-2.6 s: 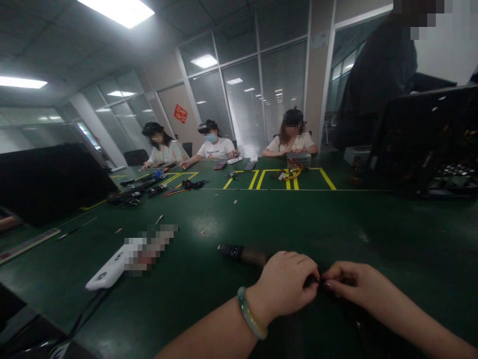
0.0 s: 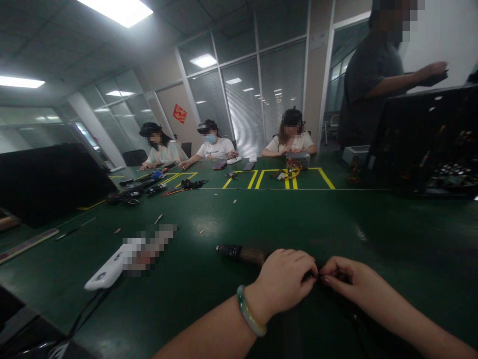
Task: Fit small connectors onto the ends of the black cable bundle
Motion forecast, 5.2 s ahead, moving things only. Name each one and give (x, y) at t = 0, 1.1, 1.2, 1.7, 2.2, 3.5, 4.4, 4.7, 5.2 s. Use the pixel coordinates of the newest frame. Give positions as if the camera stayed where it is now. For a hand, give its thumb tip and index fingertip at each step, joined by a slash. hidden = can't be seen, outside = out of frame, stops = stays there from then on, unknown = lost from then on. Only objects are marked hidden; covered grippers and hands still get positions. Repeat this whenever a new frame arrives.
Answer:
right hand: (324, 278)/(323, 281) (325, 278)/(324, 283) (325, 278)/(326, 284) (323, 277)/(318, 272) (323, 276)/(317, 272) (323, 277)/(324, 276) (323, 278)/(319, 271) stops

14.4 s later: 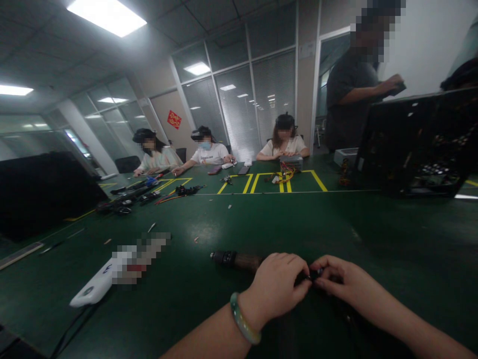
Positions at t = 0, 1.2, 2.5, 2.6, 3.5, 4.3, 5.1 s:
right hand: (317, 281)/(312, 274) (316, 281)/(312, 274) (317, 281)/(312, 274) (317, 281)/(312, 274) (318, 282)/(312, 273) (317, 282)/(315, 278) (317, 283)/(316, 285)

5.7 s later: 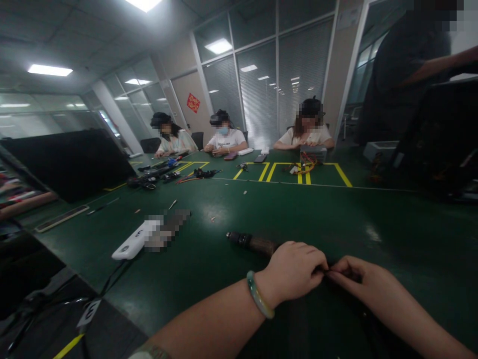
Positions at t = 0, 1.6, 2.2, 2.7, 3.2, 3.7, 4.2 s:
left hand: (325, 274)/(326, 271) (175, 243)/(161, 236) (256, 261)/(262, 252) (327, 274)/(325, 267) stops

